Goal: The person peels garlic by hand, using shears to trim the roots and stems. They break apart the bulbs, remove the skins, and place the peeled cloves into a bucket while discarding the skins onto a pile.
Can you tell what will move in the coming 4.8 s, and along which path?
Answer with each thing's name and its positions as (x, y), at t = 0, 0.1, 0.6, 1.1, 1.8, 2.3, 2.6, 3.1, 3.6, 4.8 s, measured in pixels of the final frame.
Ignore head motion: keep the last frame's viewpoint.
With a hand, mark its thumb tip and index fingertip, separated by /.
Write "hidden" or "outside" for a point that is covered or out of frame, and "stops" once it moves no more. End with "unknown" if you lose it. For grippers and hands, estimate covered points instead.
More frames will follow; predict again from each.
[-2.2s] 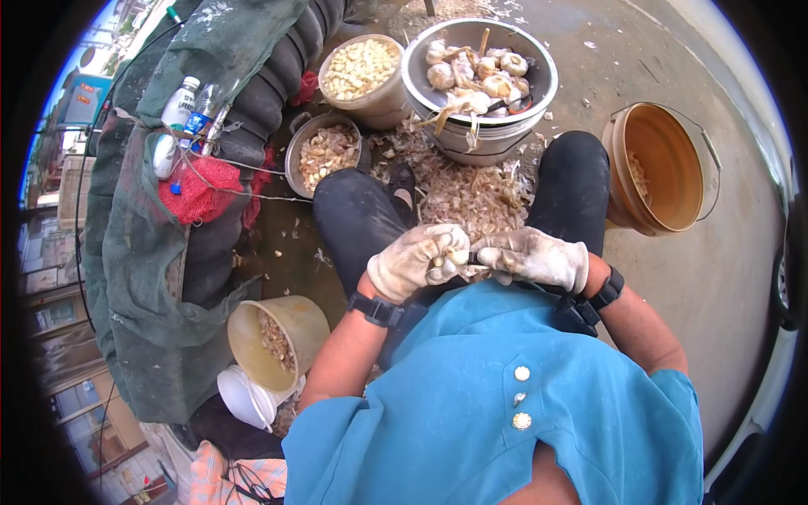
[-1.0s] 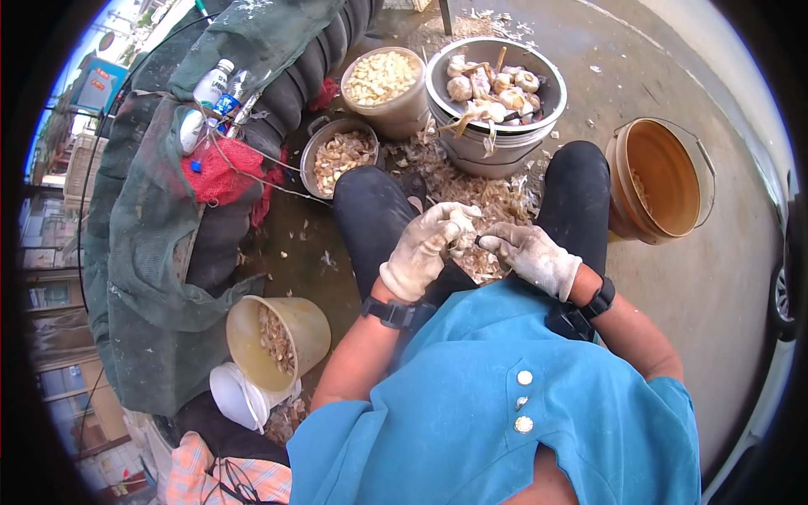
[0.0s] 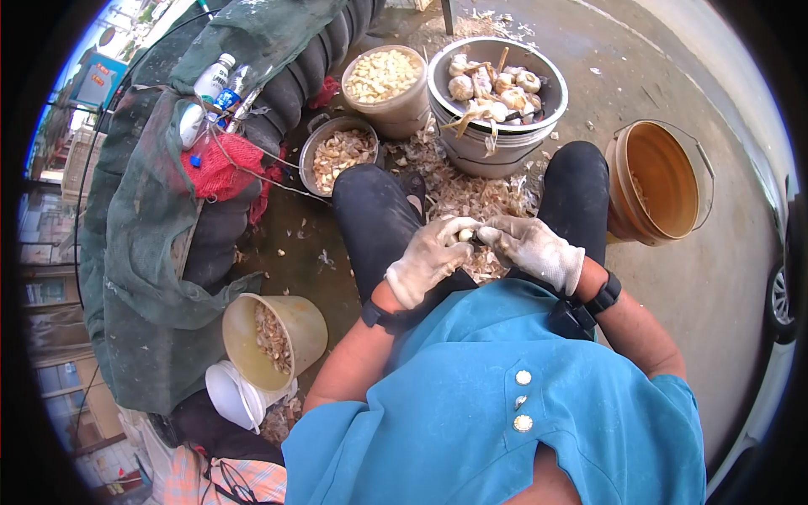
small black shears: (480, 237) (481, 235) (499, 213) (483, 200) (495, 195) (490, 197) (488, 199) (484, 201) (560, 168) (529, 72)
garlic clove: (465, 235) (462, 230) (457, 214) (467, 214) (480, 216) (487, 217) (462, 218) (463, 200) (543, 159) hidden
left hand: (470, 251)/(479, 230) (467, 239)/(478, 220) (465, 218)/(476, 206) (468, 228)/(470, 185) (476, 228)/(484, 186) (486, 222)/(491, 188) (459, 195)/(466, 181) (448, 181)/(476, 186) (455, 183)/(472, 186) (488, 106)/(491, 103)
right hand: (488, 238)/(484, 241) (487, 238)/(484, 240) (489, 222)/(497, 224) (468, 213)/(476, 210) (487, 196)/(484, 215) (491, 198)/(487, 217) (499, 197)/(496, 215) (470, 211)/(470, 194) (545, 171)/(544, 160) (518, 73)/(522, 80)

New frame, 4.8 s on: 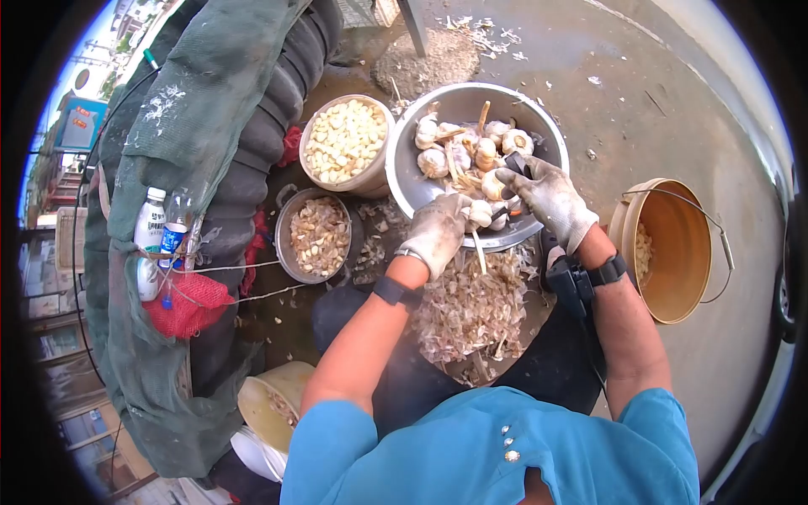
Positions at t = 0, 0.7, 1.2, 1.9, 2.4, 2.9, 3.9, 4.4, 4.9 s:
small black shears: (518, 165) (477, 164) (461, 155) (443, 205) (442, 173) (454, 162) hidden hidden hidden
garlic bulb: (477, 212) (453, 175) (431, 168) (394, 172) (422, 189) (432, 186) (442, 187) (446, 186) (432, 188)
left hand: (463, 215)/(468, 205) (444, 185)/(459, 171) (426, 172)/(439, 162) (396, 176)/(399, 161) (426, 200)/(427, 177) (434, 203)/(441, 189) (430, 198)/(449, 190) (446, 232)/(455, 240) (430, 210)/(437, 211)
right hand: (502, 176)/(508, 173) (459, 182)/(462, 158) (447, 171)/(450, 160) (436, 204)/(426, 201) (421, 188)/(429, 175) (435, 168)/(443, 157) (443, 163)/(431, 169) (447, 166)/(433, 174) (441, 180)/(432, 177)

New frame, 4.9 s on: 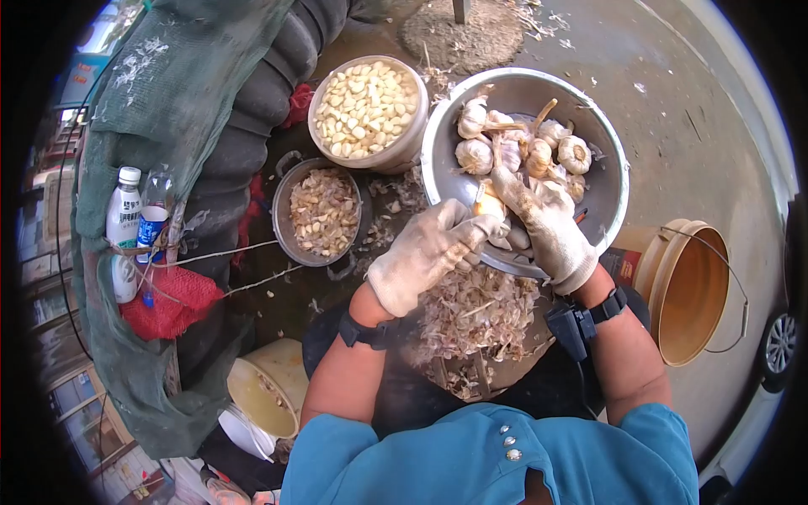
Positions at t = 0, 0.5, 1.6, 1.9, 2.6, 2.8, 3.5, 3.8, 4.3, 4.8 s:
small black shears: hidden hidden hidden (505, 194) (486, 212) (484, 219) (481, 237) (486, 245) (487, 222) (468, 259)
garlic bulb: (490, 208) (479, 214) (474, 201) (460, 203) (458, 215) (457, 221) (438, 230) (450, 238) (459, 219) (444, 225)
left hand: (490, 245)/(489, 236) (481, 224)/(490, 201) (482, 210)/(487, 181) (477, 209)/(480, 186) (456, 239)/(464, 223) (450, 241)/(459, 231) (449, 239)/(462, 230) (456, 240)/(468, 240) (446, 209)/(473, 213) (444, 193)/(468, 199)
right hand: (503, 200)/(487, 189) (496, 192)/(487, 212) (503, 188)/(484, 198) (488, 201)/(483, 196) (491, 227)/(489, 203) (490, 233)/(489, 212) (492, 252)/(480, 233) (490, 258)/(478, 253) (495, 233)/(480, 225) (475, 274)/(467, 257)

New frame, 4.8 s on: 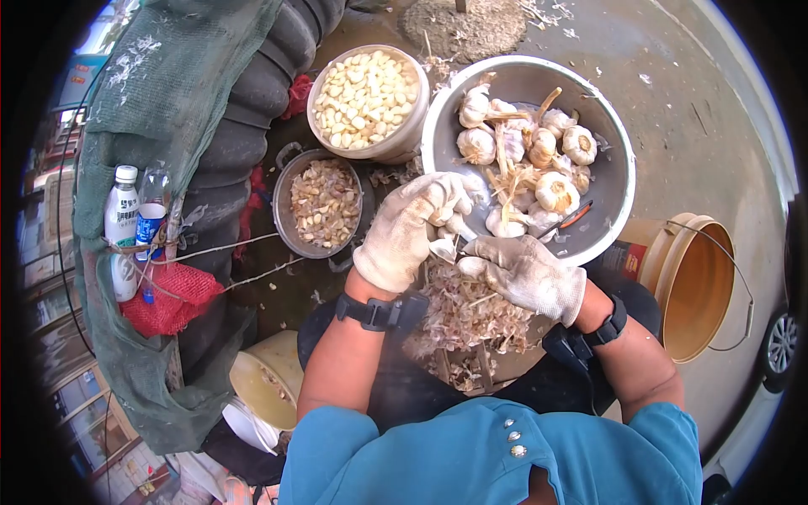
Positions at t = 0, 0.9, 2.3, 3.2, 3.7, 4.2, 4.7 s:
small black shears: (470, 252) (506, 250) (514, 390) hidden hidden hidden hidden
garlic bulb: (444, 217) (463, 250) (452, 415) (450, 455) (453, 455) (454, 437) (441, 431)
garlic clove: hidden hidden hidden hidden (477, 455) (481, 440) (527, 438)
left hand: (443, 185)/(469, 190) (473, 267)/(479, 263) (456, 422)/(471, 399) (448, 461)/(464, 442) (449, 457)/(468, 441) (452, 430)/(467, 431) (449, 418)/(460, 418)
right hand: (476, 268)/(468, 251) (511, 267)/(507, 242) (483, 416)/(493, 376) (481, 479)/(477, 463) (475, 473)/(478, 442) (470, 466)/(474, 440) (528, 452)/(523, 422)

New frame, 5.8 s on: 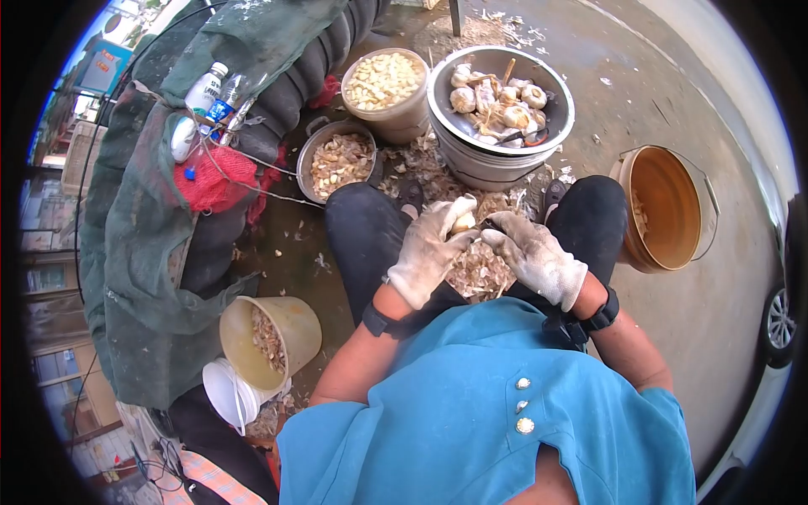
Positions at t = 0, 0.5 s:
left hand: (474, 237)/(475, 206) (472, 250)/(484, 224)
right hand: (499, 240)/(491, 220) (497, 248)/(489, 239)

